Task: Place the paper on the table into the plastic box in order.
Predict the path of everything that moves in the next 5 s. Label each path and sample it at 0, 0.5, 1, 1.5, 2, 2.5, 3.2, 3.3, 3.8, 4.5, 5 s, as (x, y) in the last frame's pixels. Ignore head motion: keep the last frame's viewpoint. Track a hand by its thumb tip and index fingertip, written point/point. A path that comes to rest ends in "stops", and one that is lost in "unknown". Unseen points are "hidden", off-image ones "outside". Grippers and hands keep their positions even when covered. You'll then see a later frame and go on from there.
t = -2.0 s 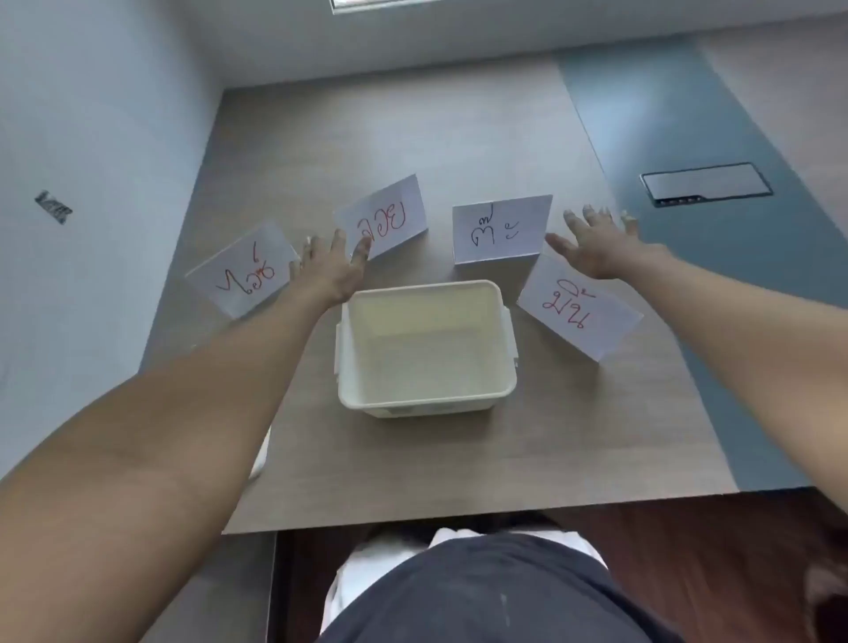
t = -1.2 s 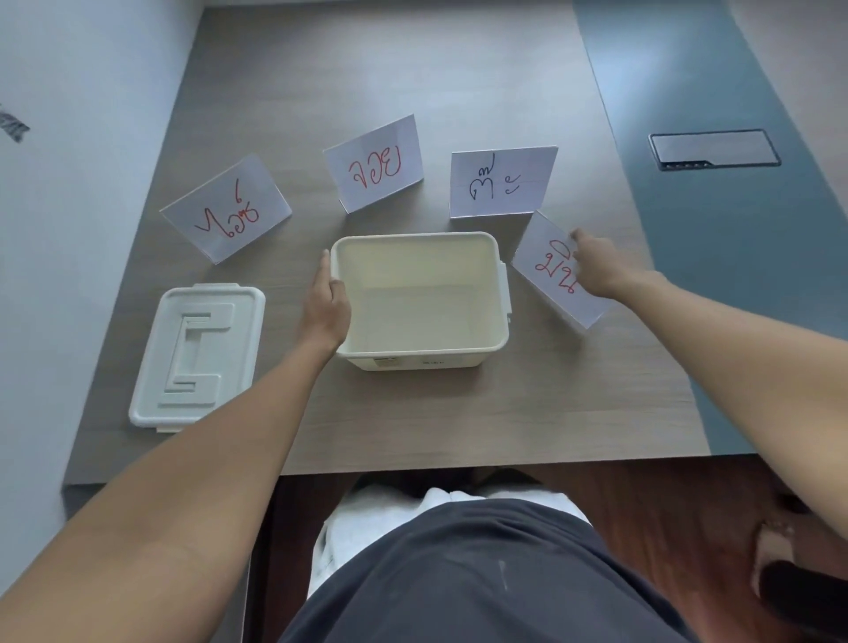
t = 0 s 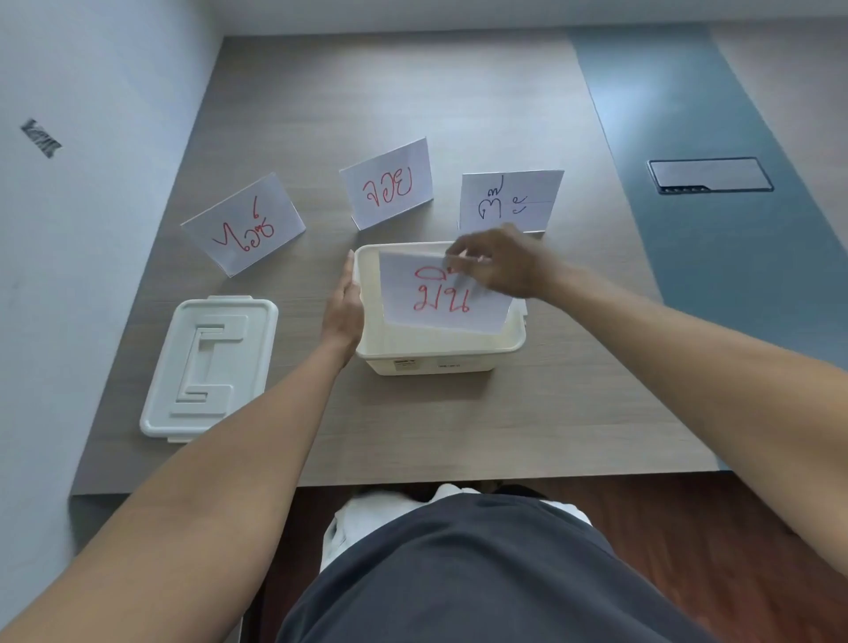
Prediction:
white paper card with red writing มิน: (445, 293) (443, 349) (443, 349) (443, 349) (443, 349) (443, 349) hidden hidden hidden hidden hidden
white paper card with dark writing ต๊ะ: (509, 200) (509, 200) (500, 181) (502, 191) (483, 168) (427, 194) (442, 342) stops
white paper card with red writing จอย: (388, 184) (388, 184) (388, 184) (388, 184) (388, 184) (388, 184) (388, 184) (388, 184) (388, 184) (392, 198) (417, 181)
right hand: (452, 263)/(448, 266) (456, 305)/(450, 314) (513, 176)/(507, 180) (533, 192)/(524, 179) (512, 157)/(500, 160) (469, 178)/(460, 186) (441, 319)/(446, 335) (434, 291)/(436, 305) (398, 184)/(397, 172) (408, 176)/(405, 177) (423, 150)/(416, 158)

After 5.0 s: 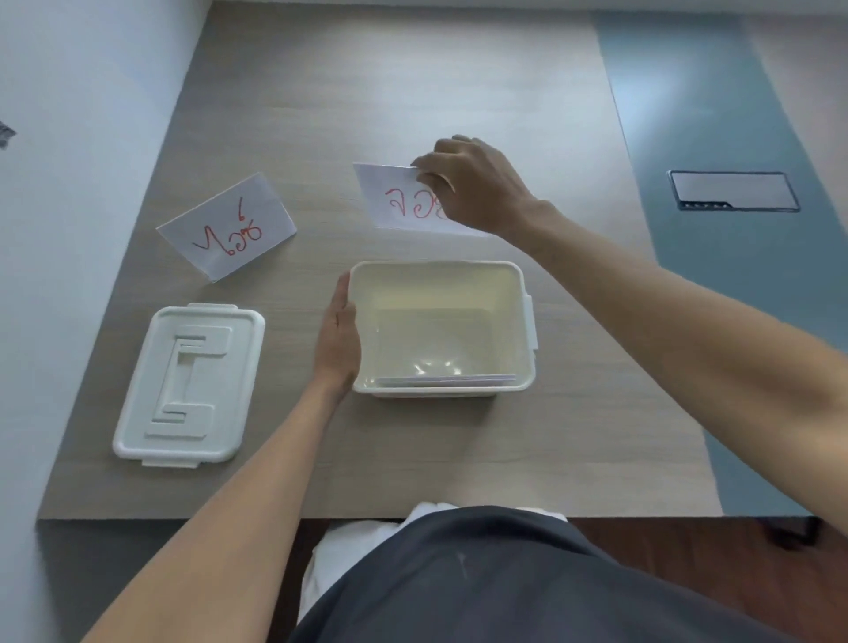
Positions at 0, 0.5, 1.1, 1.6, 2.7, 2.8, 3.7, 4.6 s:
white paper card with red writing จอย: (421, 200) (433, 322) (446, 376) (446, 376) (446, 376) (446, 376) (446, 376) hidden
white paper card with red writing ไอซ์: (229, 228) (229, 228) (229, 228) (229, 228) (248, 235) (254, 235) (422, 253) (449, 369)
left hand: (348, 306)/(348, 274) (348, 303)/(346, 272) (348, 305)/(348, 273) (346, 305)/(344, 272) (197, 242)/(200, 238) (203, 238)/(207, 235) (350, 240)/(357, 233) (400, 355)/(415, 362)
right hand: (431, 168)/(422, 173) (445, 297)/(441, 302) (488, 297)/(486, 274) (514, 281)/(503, 253) (515, 281)/(505, 256) (514, 280)/(505, 256) (523, 285)/(512, 257) (523, 286)/(509, 265)

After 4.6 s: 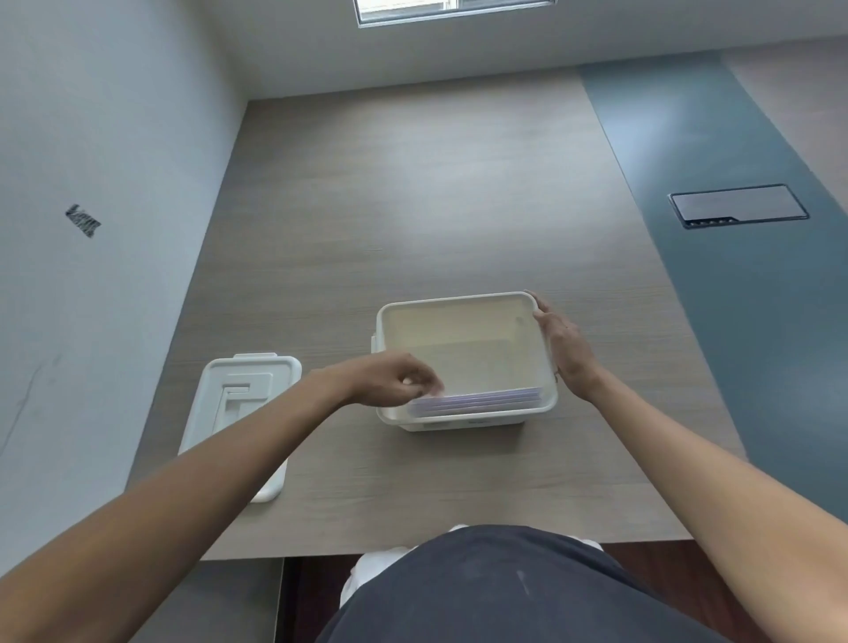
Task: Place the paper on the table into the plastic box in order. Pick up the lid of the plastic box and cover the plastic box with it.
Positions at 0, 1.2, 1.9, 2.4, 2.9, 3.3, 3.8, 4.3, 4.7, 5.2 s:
white paper card with red writing ไอซ์: (476, 399) (495, 391) (495, 391) (495, 391) (495, 391) (495, 391) (495, 391) hidden hidden hidden
white plastic box lid with handle: (240, 419) (240, 419) (240, 419) (242, 432) (252, 426) (262, 348) (379, 293) (461, 337) (462, 353) (463, 355)
left hand: (426, 384)/(441, 389) (245, 399)/(220, 377) (207, 492)/(173, 500) (182, 517)/(189, 525) (193, 505)/(185, 497) (184, 408)/(177, 401) (286, 316)/(280, 307) (371, 333)/(367, 329) (372, 353)/(370, 347) (374, 352)/(385, 358)
right hand: (536, 312)/(521, 294) (361, 318)/(354, 294) (262, 384)/(263, 351) (250, 369)/(285, 362) (299, 360)/(294, 361) (321, 295)/(326, 301) (457, 274)/(452, 275) (545, 322)/(546, 325) (547, 341)/(547, 339) (546, 340)/(533, 352)

